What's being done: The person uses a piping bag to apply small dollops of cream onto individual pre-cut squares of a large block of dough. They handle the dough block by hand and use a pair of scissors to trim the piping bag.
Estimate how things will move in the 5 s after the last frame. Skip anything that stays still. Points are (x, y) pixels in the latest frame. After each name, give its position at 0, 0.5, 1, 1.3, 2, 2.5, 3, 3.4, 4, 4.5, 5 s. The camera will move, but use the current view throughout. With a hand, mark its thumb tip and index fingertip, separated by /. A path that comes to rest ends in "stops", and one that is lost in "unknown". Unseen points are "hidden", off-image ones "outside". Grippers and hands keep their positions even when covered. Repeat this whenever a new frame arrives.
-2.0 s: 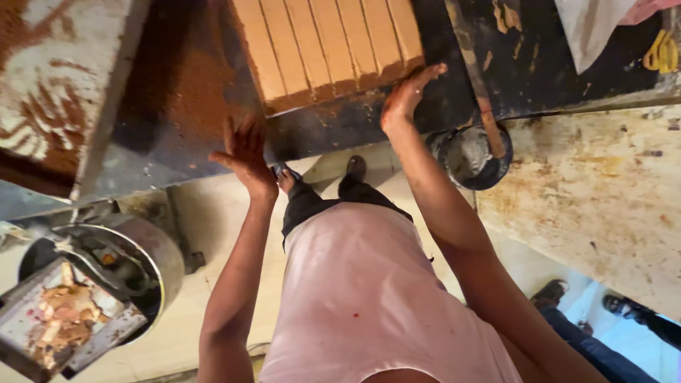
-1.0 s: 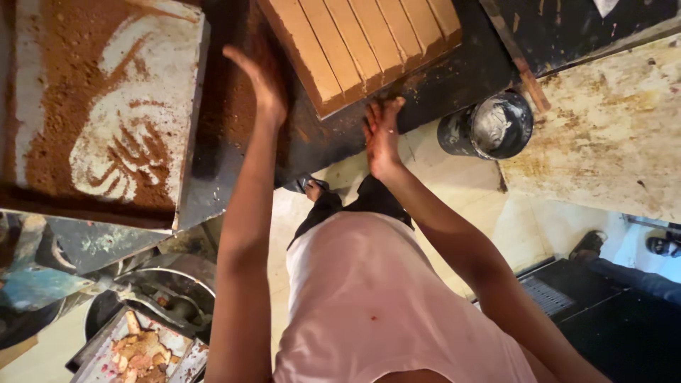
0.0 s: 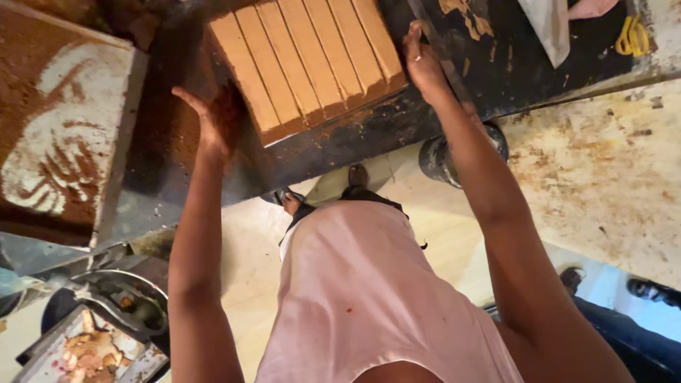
large tan scored cake block on a board: (305, 60) (310, 64) (313, 68) (313, 68) (313, 68) (305, 72) (290, 75) (280, 80) (273, 65) (274, 56) (278, 51)
left hand: (174, 85)/(235, 75) (155, 31)/(230, 27) (172, 110)/(133, 90) (168, 122)/(136, 89) (180, 36)/(194, 29) outside unknown
right hand: (420, 31)/(410, 30) (416, 96)/(390, 103) (416, 39)/(406, 35) (417, 90)/(401, 77) (393, 132)/(406, 120) (385, 147)/(377, 141) (421, 110)/(411, 103) (396, 83)/(392, 79) (350, 151)/(386, 86) (346, 140)/(393, 79) (336, 137)/(392, 82)

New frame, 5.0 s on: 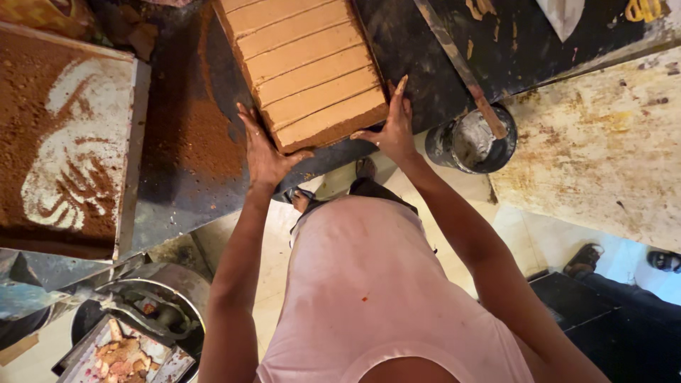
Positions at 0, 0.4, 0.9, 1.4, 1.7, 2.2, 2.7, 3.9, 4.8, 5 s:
large tan scored cake block on a board: (302, 62) (305, 64) (290, 120) stops
left hand: (313, 155)/(236, 113) (292, 159)/(219, 127) (261, 188)/(203, 161) (241, 205)/(182, 179) (241, 205)/(187, 174) (220, 187)/(208, 145) (195, 133)/(200, 104) (262, 120)/(237, 89) (297, 163)/(245, 123) (301, 152)/(257, 122)
right hand: (352, 139)/(405, 80) (347, 144)/(401, 109) (305, 173)/(351, 138) (287, 212)/(312, 166) (351, 149)/(389, 125) (271, 199)/(279, 170) (252, 149)/(236, 129) (414, 86)/(381, 68) (470, 99)/(477, 72) (473, 101)/(481, 80)

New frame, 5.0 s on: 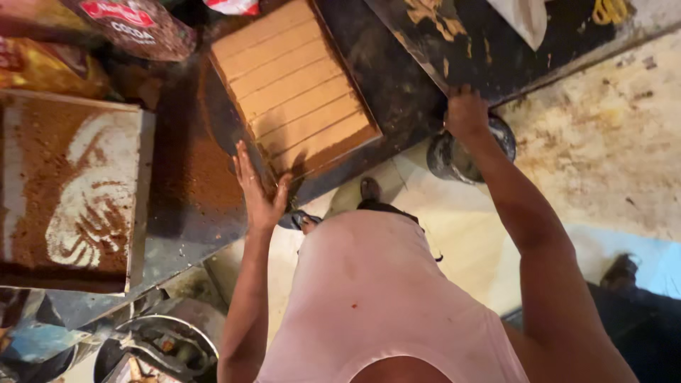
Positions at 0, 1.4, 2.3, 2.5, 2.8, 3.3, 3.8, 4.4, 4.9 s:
long knife with wooden handle: (426, 66) (117, 196) (311, 123) (312, 123) (315, 120) (313, 115) (313, 116) (313, 122) (314, 130)
left hand: (290, 175)/(244, 150) (228, 260)/(233, 251) (315, 178)/(248, 153) (315, 175)/(245, 152) (317, 177)/(247, 150) (316, 176)/(248, 146) (317, 174)/(249, 145) stops
right hand: (453, 113)/(457, 93) (134, 119)/(127, 88) (330, 153)/(323, 113) (330, 144)/(317, 106) (336, 140)/(321, 105) (334, 138)/(321, 102) (333, 136)/(319, 102) (336, 150)/(322, 111) (340, 163)/(326, 122)

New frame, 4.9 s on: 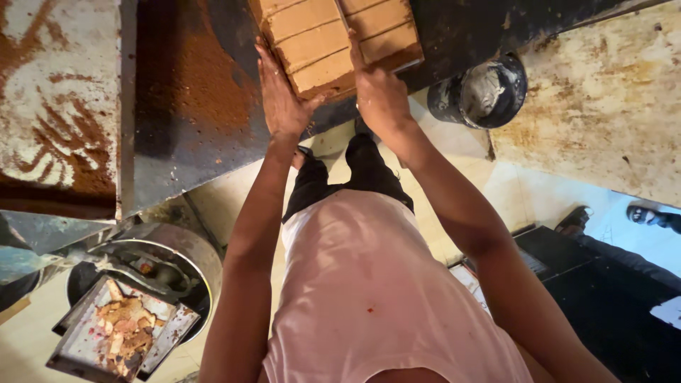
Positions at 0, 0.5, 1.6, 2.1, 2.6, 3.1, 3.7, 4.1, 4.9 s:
long knife with wooden handle: (353, 38) (362, 62) (364, 68) (375, 92) (393, 88) (334, 38) stops
left hand: (329, 94)/(255, 43) (328, 93)/(256, 43) (353, 50)/(372, 66) (347, 41)/(376, 48) (316, 118)/(274, 87) (330, 102)/(268, 41) (333, 98)/(273, 37) stops
right hand: (366, 88)/(361, 30) (379, 113)/(373, 61) (367, 133)/(372, 128) (403, 191)/(404, 158) (412, 181)/(422, 152) (342, 62)/(334, 7) (335, 56)/(327, 5) (340, 56)/(329, 8) (341, 75)/(335, 18)

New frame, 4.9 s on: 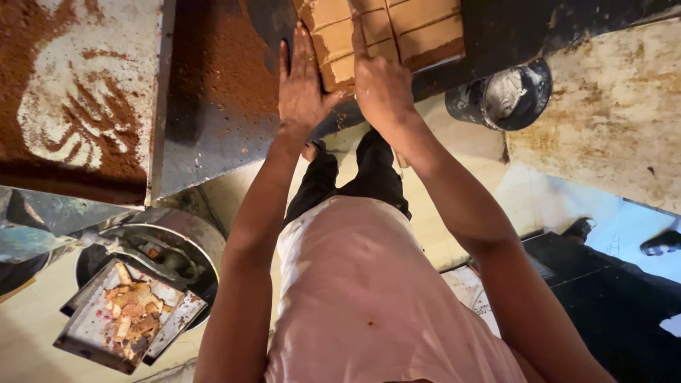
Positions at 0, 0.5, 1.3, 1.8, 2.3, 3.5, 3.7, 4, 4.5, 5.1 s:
long knife with wooden handle: (360, 30) (364, 60) (365, 92) (365, 83) (368, 92) outside outside outside stops
left hand: (355, 91)/(301, 30) (349, 89)/(300, 30) (359, 96)/(292, 41) (341, 74)/(376, 65) (324, 68)/(372, 64) (348, 69)/(407, 71) (348, 65)/(416, 62) (351, 67)/(416, 61) (348, 63)/(424, 61) (349, 60)/(412, 60)
right hand: (367, 73)/(366, 12) (378, 111)/(377, 54) (378, 138)/(372, 98) (361, 145)/(363, 142) (381, 178)/(383, 149) (428, 37)/outside (422, 34)/outside (422, 29)/outside (428, 28)/outside (428, 42)/outside

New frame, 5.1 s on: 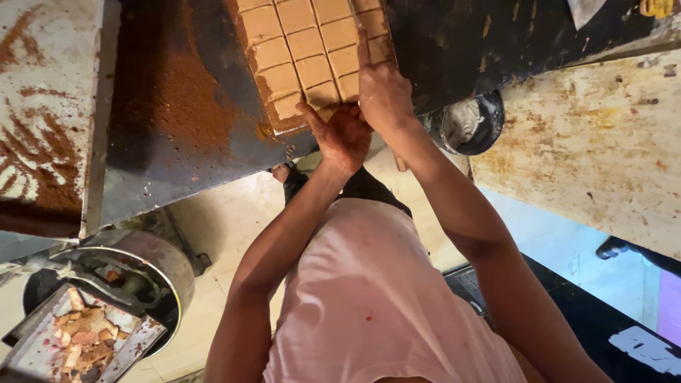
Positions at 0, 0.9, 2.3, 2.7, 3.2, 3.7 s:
long knife with wooden handle: (362, 36) (380, 92) (500, 80) (447, 38) (437, 82) (437, 82)
left hand: (296, 102)/(355, 102) (297, 96)/(354, 91) (287, 162)/(291, 143) (272, 157)/(266, 134) (274, 184)/(271, 151) (148, 220)/(144, 181)
right hand: (370, 85)/(371, 23) (395, 154)/(393, 105) (491, 133)/(505, 105) (424, 68)/(452, 27) (332, 155)/(353, 116) (280, 154)/(310, 120)

